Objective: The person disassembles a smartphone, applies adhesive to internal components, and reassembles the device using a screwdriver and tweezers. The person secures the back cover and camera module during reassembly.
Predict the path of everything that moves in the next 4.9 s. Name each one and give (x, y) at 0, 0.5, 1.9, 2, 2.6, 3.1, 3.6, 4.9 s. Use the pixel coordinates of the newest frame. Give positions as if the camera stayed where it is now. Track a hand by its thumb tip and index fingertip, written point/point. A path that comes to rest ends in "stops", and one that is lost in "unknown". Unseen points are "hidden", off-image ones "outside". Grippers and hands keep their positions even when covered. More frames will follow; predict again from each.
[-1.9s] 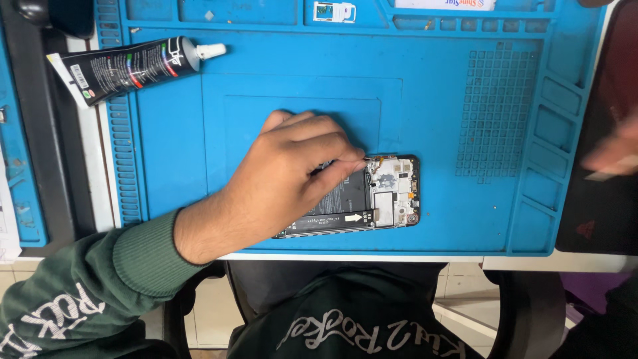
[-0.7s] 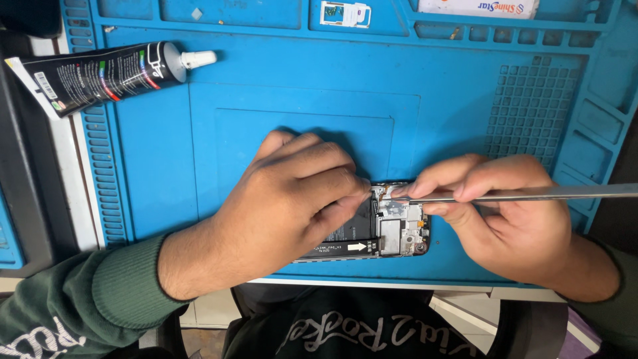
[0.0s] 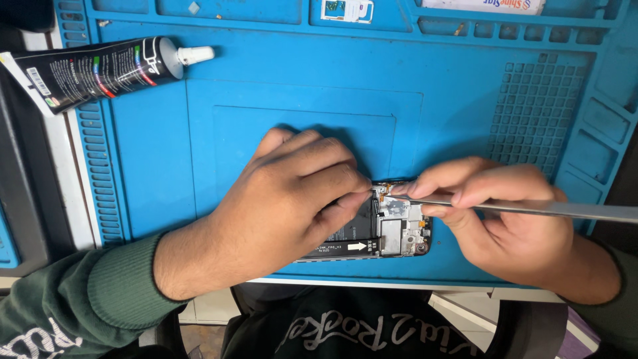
opened smartphone with battery: (349, 220) (349, 220) (349, 220) (349, 220) (353, 211) (358, 227) (390, 233) (394, 236)
metal tweezers: (528, 207) (518, 230) (566, 193) (606, 82) (567, 100) stops
left hand: (359, 205)/(358, 193) (359, 205)/(363, 191) (349, 241)/(352, 181) (338, 220)/(356, 170) (330, 231)/(365, 208) (348, 233)/(360, 207) (355, 274)/(378, 258) (348, 274)/(380, 253)
right hand: (441, 207)/(462, 188) (430, 208)/(457, 195) (505, 187)/(543, 148) (521, 156)/(544, 111) (406, 266)/(422, 155) (419, 239)/(434, 217) (435, 246)/(441, 238) (427, 243)/(427, 233)

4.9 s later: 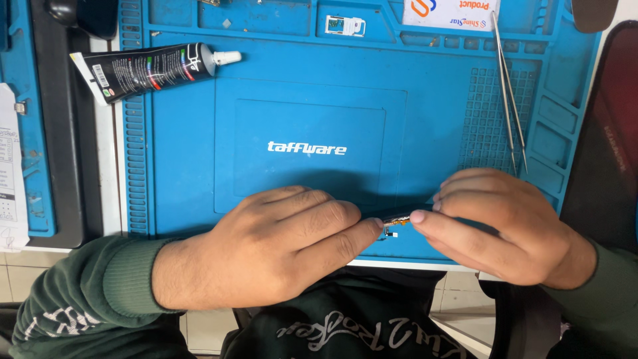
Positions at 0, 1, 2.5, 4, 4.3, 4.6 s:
opened smartphone with battery: (387, 221) (386, 224) (384, 228) (397, 244) (388, 238) (386, 236)
left hand: (348, 247)/(376, 223) (350, 254)/(377, 227) (352, 263)/(375, 240) (409, 207)/(424, 237) (403, 192)/(419, 238) (403, 190)/(422, 231)
right hand: (415, 230)/(414, 215) (416, 231)/(413, 224) (419, 237)/(411, 231) (428, 212)/(431, 185) (426, 213)/(427, 172) (420, 204)/(429, 175)

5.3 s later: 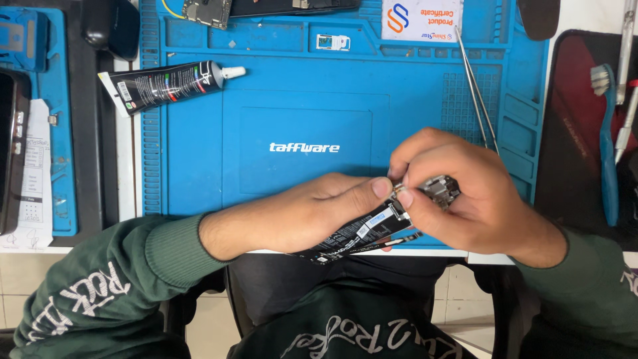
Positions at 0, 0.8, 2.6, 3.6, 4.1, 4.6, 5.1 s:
opened smartphone with battery: (373, 221) (372, 228) (287, 213) (373, 223) stops
phone motherboard with camera module: (206, 10) (206, 10) outside (401, 141) (380, 160) stops
left hand: (381, 180)/(406, 220) (388, 182)/(410, 230) (217, 195)/(321, 164) (314, 193)/(409, 188) (313, 194)/(406, 179) (317, 194)/(408, 177) (318, 195)/(408, 181)
right hand: (402, 195)/(411, 182) (402, 195)/(407, 189) outside (457, 165)/(454, 146) (437, 182)/(432, 164) (441, 177)/(436, 159) (438, 176)/(433, 158)

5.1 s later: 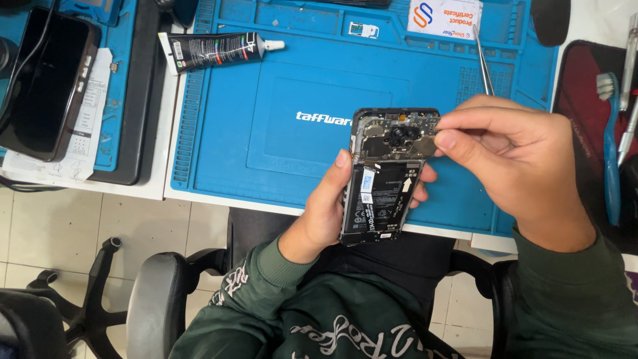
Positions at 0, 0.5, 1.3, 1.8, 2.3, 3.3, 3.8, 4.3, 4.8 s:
opened smartphone with battery: (386, 177) (384, 173) (386, 174) (384, 173) (388, 180) (358, 273) (353, 281) stops
phone motherboard with camera module: (399, 137) (394, 135) (397, 130) (393, 134) (398, 138) (366, 240) (361, 246) (359, 252) (357, 245)
left hand: (343, 145)/(419, 149) (338, 143)/(415, 150) (340, 141)/(415, 154) (340, 142)/(414, 150) (347, 146)/(418, 153) (325, 246)/(344, 211) (326, 242)/(348, 223) (331, 237)/(342, 226) (338, 239)/(344, 218)
right hand: (445, 140)/(441, 126) (437, 135)/(436, 120) (441, 129)/(439, 124) (435, 128)/(432, 123) (443, 135)/(449, 104) (401, 251)/(388, 224) (397, 257)/(383, 235) (395, 258)/(378, 230) (378, 248)/(362, 226)

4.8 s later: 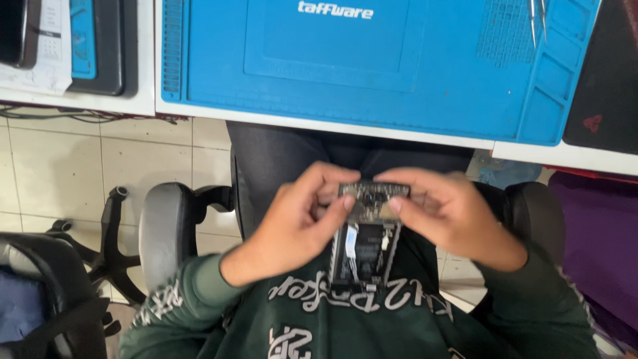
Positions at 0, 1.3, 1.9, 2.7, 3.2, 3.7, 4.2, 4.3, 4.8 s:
opened smartphone with battery: (366, 239) (409, 90) (405, 99) (409, 52) (406, 47) (404, 58) (402, 62) (402, 62) (402, 54)
phone motherboard with camera module: (372, 203) (429, 37) (423, 48) outside outside (384, 5) (382, 12) stops
left hand: (351, 199)/(357, 175) (403, 39)/outside (409, 48)/(408, 10) (374, 5)/outside (376, 17)/outside (377, 29)/outside (377, 31)/outside stops
right hand: (394, 205)/(377, 180) (454, 44)/(439, 12) (443, 47)/(431, 22) (403, 127)/(422, 110) (381, 127)/(390, 52) (395, 106)/(393, 77) (396, 103)/(382, 70) (397, 108)/(381, 74) (386, 126)/(382, 70)

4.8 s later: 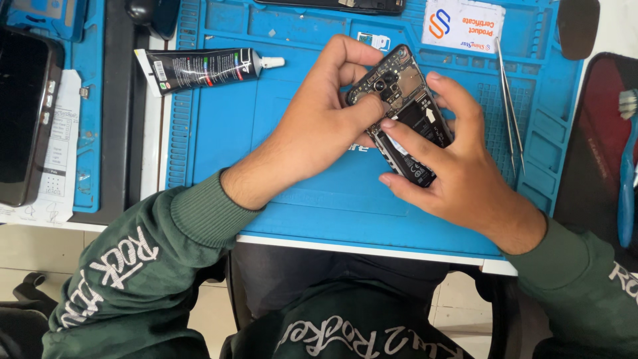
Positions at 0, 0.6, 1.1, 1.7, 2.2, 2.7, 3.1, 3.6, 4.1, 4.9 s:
phone motherboard with camera module: (387, 82) (386, 83) (385, 84) (385, 89) (393, 87) (392, 94) (387, 95) (394, 91) stops
left hand: (384, 100)/(380, 62) (382, 101)/(378, 64) (383, 101)/(378, 67) (383, 104)/(378, 72) (389, 107)/(381, 70) (387, 109)/(379, 74) (388, 110)/(377, 79) (379, 111)/(383, 70) (383, 117)/(388, 75) (384, 113)/(392, 79)
right hand: (384, 179)/(385, 131) (387, 182)/(391, 130) (387, 182)/(386, 134) (391, 175)/(386, 135) (399, 173)/(393, 131) (398, 183)/(396, 137) (402, 178)/(394, 141) (401, 186)/(448, 108) (397, 179)/(434, 100) (397, 178)/(427, 112)

